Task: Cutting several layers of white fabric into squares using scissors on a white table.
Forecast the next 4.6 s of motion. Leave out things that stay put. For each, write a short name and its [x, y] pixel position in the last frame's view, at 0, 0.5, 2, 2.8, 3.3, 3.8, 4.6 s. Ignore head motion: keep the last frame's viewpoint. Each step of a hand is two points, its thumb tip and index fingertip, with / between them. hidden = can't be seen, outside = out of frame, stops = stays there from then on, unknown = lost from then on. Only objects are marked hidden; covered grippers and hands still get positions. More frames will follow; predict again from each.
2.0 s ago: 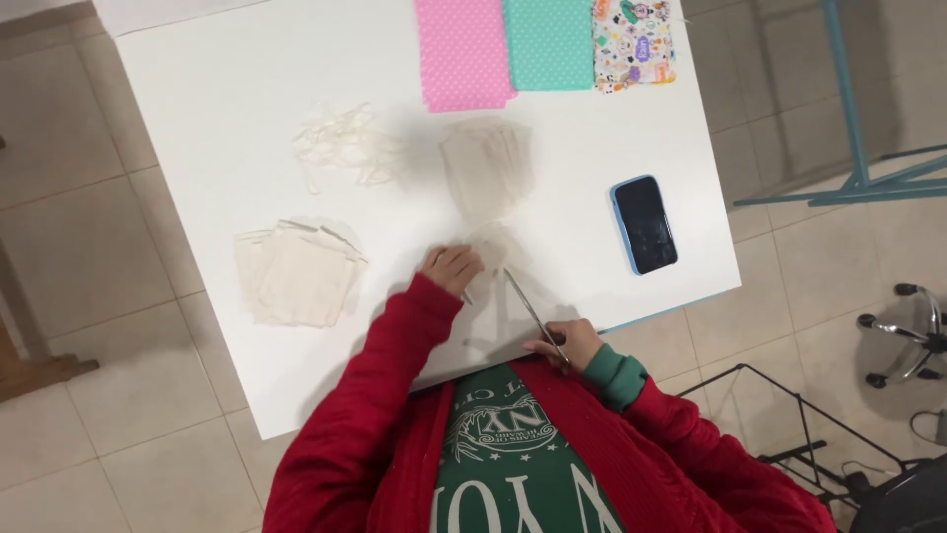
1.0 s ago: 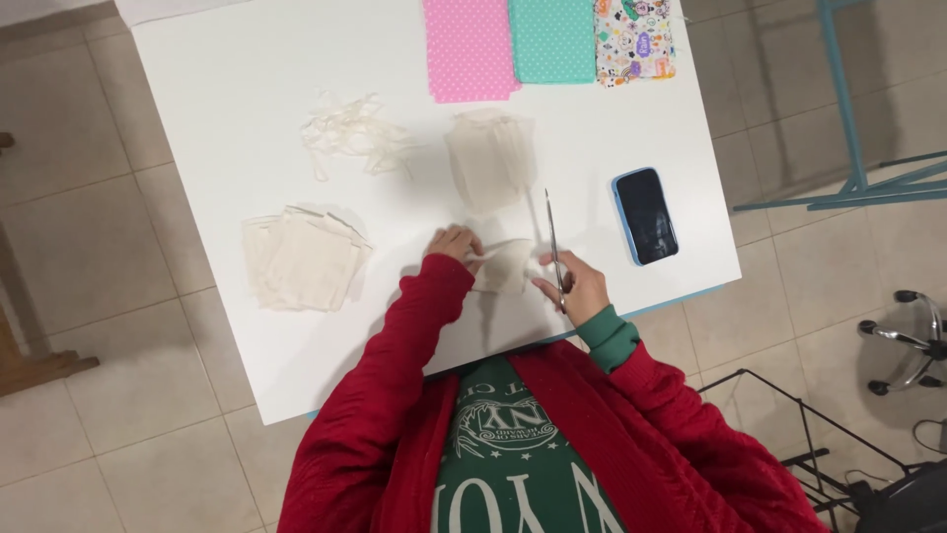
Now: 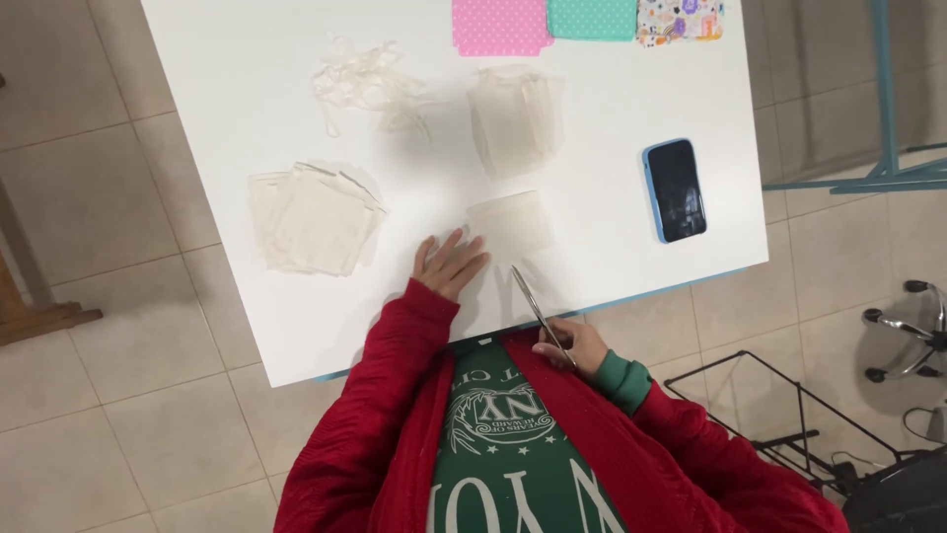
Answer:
metal scissors: [540, 318] [521, 304] [520, 294] [516, 289] [513, 284] [510, 273] [557, 279]
left hand: [470, 264]/[486, 254] [472, 259]/[488, 242] [469, 261]/[485, 244] [480, 248]/[485, 252] [480, 249]/[484, 252] [480, 253]/[485, 255] [490, 220]/[477, 198]
right hand: [533, 347]/[542, 345] [512, 327]/[521, 328] [514, 319]/[523, 323] [510, 313]/[518, 318] [505, 305]/[516, 313] [502, 296]/[514, 304] [550, 308]/[558, 312]

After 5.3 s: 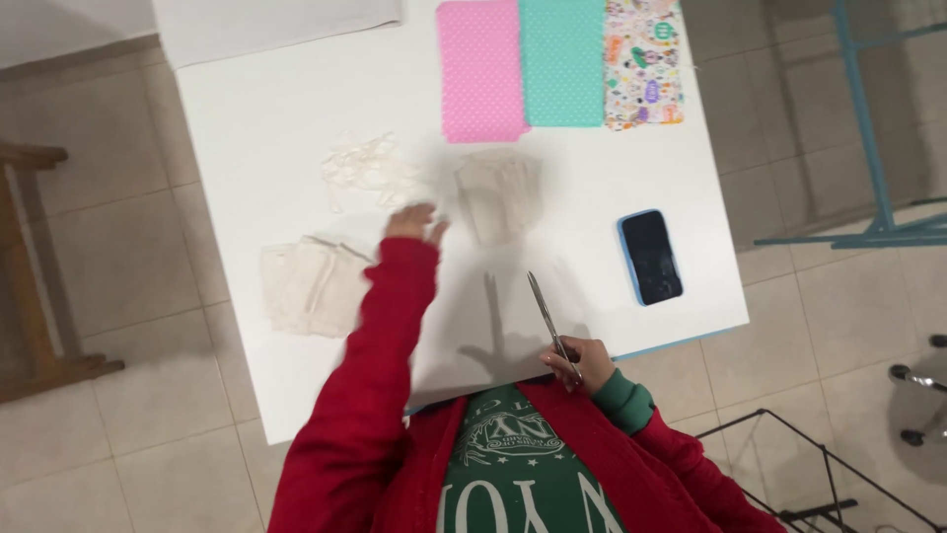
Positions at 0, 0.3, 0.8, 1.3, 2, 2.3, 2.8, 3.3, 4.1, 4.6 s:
metal scissors: [552, 330] [579, 330] [577, 323] [557, 334] [556, 331] [547, 350] [505, 353] [504, 350] [504, 344] [500, 335]
layered white fabric square: hidden [490, 199] [498, 197] [506, 275] stops
left hand: [445, 226]/[434, 211] [473, 188]/[447, 154] [499, 208]/[489, 204] [501, 301]/[476, 282] [484, 292]/[481, 279] [484, 298]/[474, 281] [477, 300]/[477, 281] [479, 302]/[473, 280] [478, 305]/[478, 307] [478, 308]/[479, 308]
right hand: [544, 358]/[550, 363] [567, 357]/[572, 365] [566, 352]/[571, 358] [546, 362]/[558, 364] [543, 361]/[563, 359] [538, 378]/[553, 379] [497, 380]/[504, 385] [494, 379]/[508, 381] [494, 365]/[504, 371] [491, 354]/[501, 362]

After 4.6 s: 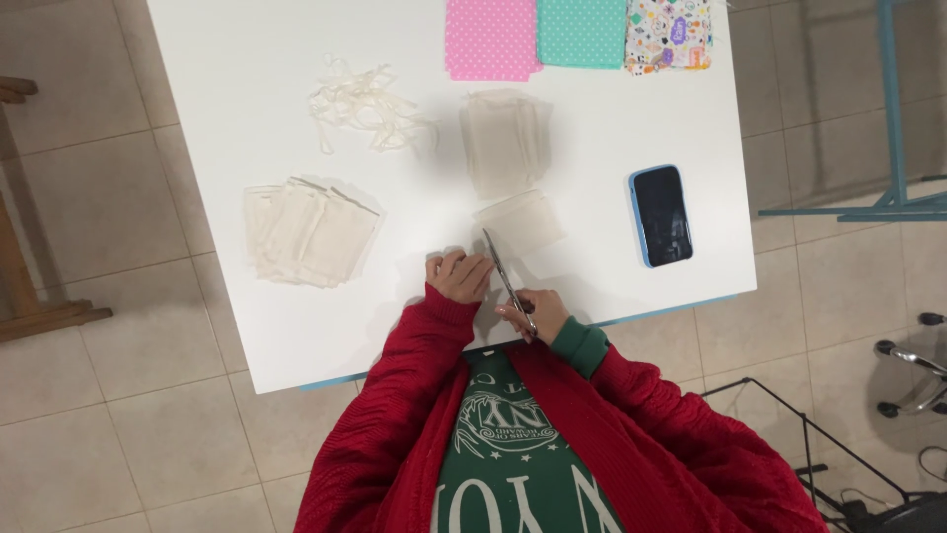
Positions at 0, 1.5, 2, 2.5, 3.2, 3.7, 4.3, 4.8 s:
metal scissors: [511, 290] [561, 281] [555, 314] [546, 326] [535, 319] [529, 310] [525, 308] [510, 294]
layered white fabric square: [519, 224] [506, 220] [509, 241] [505, 242] [505, 240] [505, 241] [508, 245] [512, 246]
left hand: [490, 260]/[490, 261] [501, 243]/[517, 231] [510, 251]/[504, 260] [477, 262]/[461, 239] [494, 276]/[484, 274] [488, 280]/[479, 274] [485, 283]/[478, 277] [489, 285]/[481, 282]
right hand: [500, 309]/[511, 317] [547, 306]/[562, 309] [554, 348]/[572, 343] [547, 358]/[559, 357] [536, 353]/[545, 351] [529, 336]/[542, 332] [525, 342]/[539, 334] [513, 324]/[523, 322]

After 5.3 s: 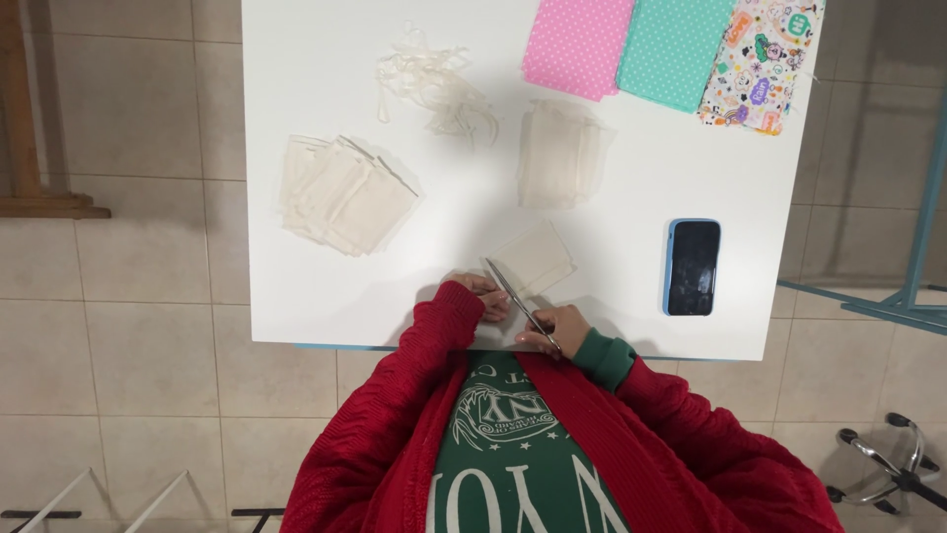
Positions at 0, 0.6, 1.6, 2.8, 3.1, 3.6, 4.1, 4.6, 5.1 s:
metal scissors: [522, 306] [531, 316] [587, 310] [595, 321] [562, 308] [556, 321] [537, 339] [531, 333] [529, 328]
layered white fabric square: [533, 261] [349, 210] stops
layered white fabric square: hidden hidden [551, 150] [519, 244] [534, 255] stops
left hand: [506, 296]/[496, 289] [492, 179]/[483, 154] [492, 187]/[486, 172] [500, 274]/[508, 278] [515, 303]/[523, 282] [497, 294]/[506, 271] [492, 287]/[499, 268] stops
right hand: [521, 339]/[534, 339] [527, 352]/[541, 346] [566, 336]/[575, 339] [579, 350]/[589, 353] [546, 328]/[558, 330] [544, 345]/[556, 347] [527, 367]/[536, 367] [521, 355]/[533, 356] [520, 353]/[529, 356]

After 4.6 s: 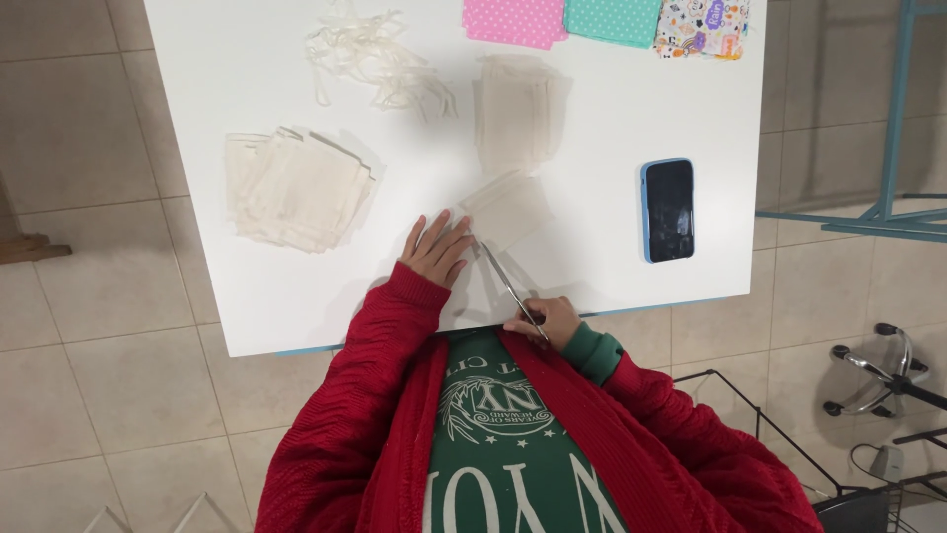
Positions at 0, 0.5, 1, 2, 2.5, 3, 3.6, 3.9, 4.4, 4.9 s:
metal scissors: [516, 296] [514, 291] [513, 290] [554, 295] [551, 242] [533, 264] [508, 310] [510, 312] stops
layered white fabric square: [507, 209] [508, 214] [509, 214] [491, 228] [485, 245] [433, 262] [429, 274] [427, 278] [427, 284] [427, 289]
left hand: [466, 254]/[472, 233] [468, 254]/[472, 236] [466, 251]/[471, 235] [484, 231]/[474, 178] [480, 241]/[471, 238] [397, 265]/[412, 235] [384, 268]/[403, 233] [381, 271]/[403, 236] [376, 279]/[403, 240] [382, 295]/[407, 246]
right hand: [509, 320]/[522, 319] [508, 318]/[518, 320] [508, 317]/[519, 319] [542, 323]/[555, 326] [503, 273]/[531, 256] [509, 308]/[519, 276] [501, 362]/[508, 328] [502, 360]/[508, 331] [499, 362]/[509, 336] [502, 370]/[506, 340]

